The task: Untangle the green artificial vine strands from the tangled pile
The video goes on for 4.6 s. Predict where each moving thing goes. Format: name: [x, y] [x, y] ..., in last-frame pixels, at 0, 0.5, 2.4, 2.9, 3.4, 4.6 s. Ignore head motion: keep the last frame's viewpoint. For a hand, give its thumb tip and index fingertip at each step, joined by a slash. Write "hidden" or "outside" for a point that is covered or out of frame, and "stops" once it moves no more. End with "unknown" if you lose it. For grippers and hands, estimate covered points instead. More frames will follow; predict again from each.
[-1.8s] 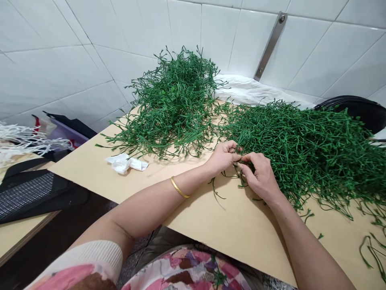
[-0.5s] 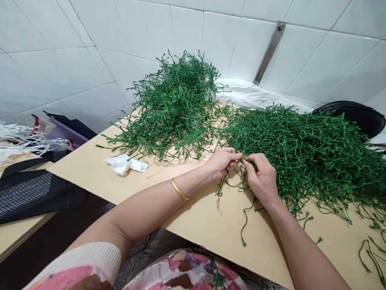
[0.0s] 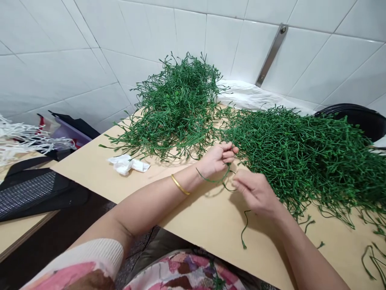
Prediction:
small bunch of green vine strands: [222, 175] [223, 177] [222, 173] [223, 174] [224, 178] [216, 170]
left hand: [233, 146]/[233, 148] [241, 158]/[233, 157] [237, 156]/[232, 155] [238, 156]/[231, 153] [239, 157]/[233, 153] [240, 150]/[235, 150]
right hand: [235, 181]/[241, 192] [259, 160]/[261, 156] unknown

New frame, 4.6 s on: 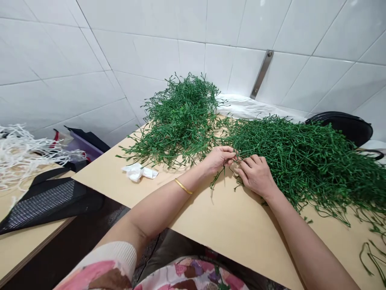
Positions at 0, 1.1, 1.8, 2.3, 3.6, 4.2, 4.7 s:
small bunch of green vine strands: [218, 174] [225, 181] [224, 185] [227, 188] [225, 187] [236, 190] [237, 191]
left hand: [239, 155]/[235, 155] [242, 167]/[241, 162] [247, 168]/[241, 165] [247, 170]/[243, 168] [252, 167]/[243, 169] [253, 162]/[243, 165] [240, 158]/[238, 161]
right hand: [238, 169]/[240, 167] [248, 178]/[245, 174] [246, 175]/[243, 170] [246, 173]/[245, 177] [247, 173]/[247, 179] [253, 171]/[256, 180] [245, 171]/[245, 177]

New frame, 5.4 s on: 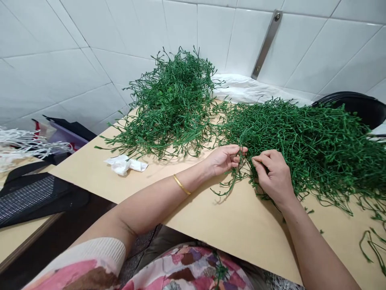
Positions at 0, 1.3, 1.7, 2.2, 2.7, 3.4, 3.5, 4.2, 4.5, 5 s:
small bunch of green vine strands: [233, 178] [231, 182] [231, 185] [231, 186] [228, 184] [230, 184] [231, 185] [230, 184] [226, 183] [226, 178]
left hand: [242, 149]/[244, 149] [251, 157]/[245, 159] [250, 160]/[246, 164] [253, 162]/[247, 161] [251, 161]/[245, 164] [253, 159]/[245, 164] [254, 160]/[245, 164] [252, 160]/[246, 165] [255, 164]/[252, 169] [249, 153]/[247, 158]
right hand: [255, 162]/[253, 164] [252, 162]/[253, 159] [250, 165]/[247, 159] [253, 164]/[252, 164] [251, 167]/[253, 165] [250, 162]/[254, 157] [251, 160]/[254, 158] [253, 161]/[249, 166] [254, 162]/[256, 171] [256, 161]/[252, 165]

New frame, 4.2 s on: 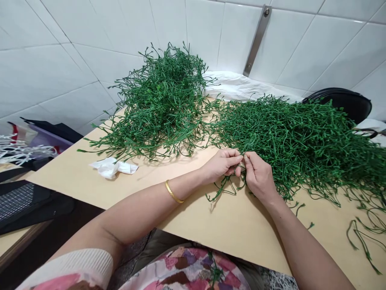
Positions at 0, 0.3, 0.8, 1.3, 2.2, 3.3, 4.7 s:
right hand: [246, 159]/[242, 165] [247, 160]/[249, 170] [248, 159]/[245, 163] [251, 154]/[253, 164] [246, 158]/[247, 156] [246, 160]/[240, 149] [252, 159]/[249, 170]

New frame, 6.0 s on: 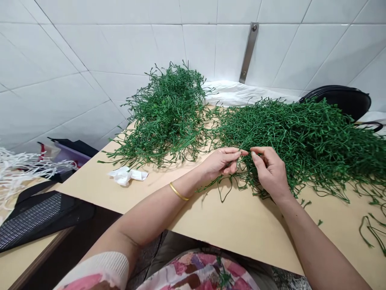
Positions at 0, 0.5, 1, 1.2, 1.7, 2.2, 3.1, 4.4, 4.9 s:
small bunch of green vine strands: [223, 180] [227, 186] [224, 182] [223, 184] [222, 184] [222, 182] [204, 158] [222, 185] [224, 187]
left hand: [242, 153]/[246, 157] [244, 160]/[242, 167] [239, 156]/[241, 157] [236, 147]/[241, 156] [232, 151]/[230, 151] [232, 149]/[227, 150] [221, 126]/[212, 121] [238, 154]/[233, 157] [238, 155]/[233, 158]
right hand: [254, 155]/[250, 153] [246, 159]/[245, 163] [254, 154]/[254, 157] [250, 158]/[249, 163] [250, 159]/[243, 155] [249, 163]/[247, 149] [225, 184]/[221, 174] [242, 163]/[240, 154] [243, 162]/[243, 163]

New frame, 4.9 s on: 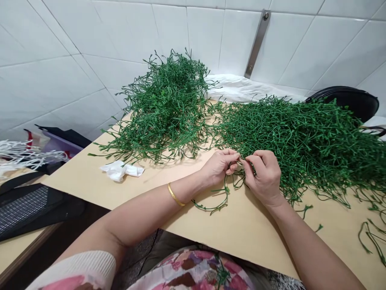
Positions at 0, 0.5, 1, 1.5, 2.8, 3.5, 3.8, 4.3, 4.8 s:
small bunch of green vine strands: [226, 188] [225, 187] [228, 190] [230, 186] [227, 186] [233, 192] [237, 188] [238, 190] [234, 193]
left hand: [243, 155]/[236, 157] [243, 155]/[236, 157] [242, 152]/[242, 157] [232, 144]/[233, 149] [241, 154]/[236, 155] [241, 150]/[239, 159] [235, 146]/[232, 149] [238, 155]/[234, 151] [244, 162]/[239, 158]
right hand: [246, 162]/[246, 163] [242, 162]/[243, 163] [242, 162]/[241, 167] [248, 159]/[253, 166] [243, 161]/[238, 162] [255, 161]/[254, 172] [255, 156]/[252, 157] [261, 159]/[255, 148] [247, 163]/[244, 161]

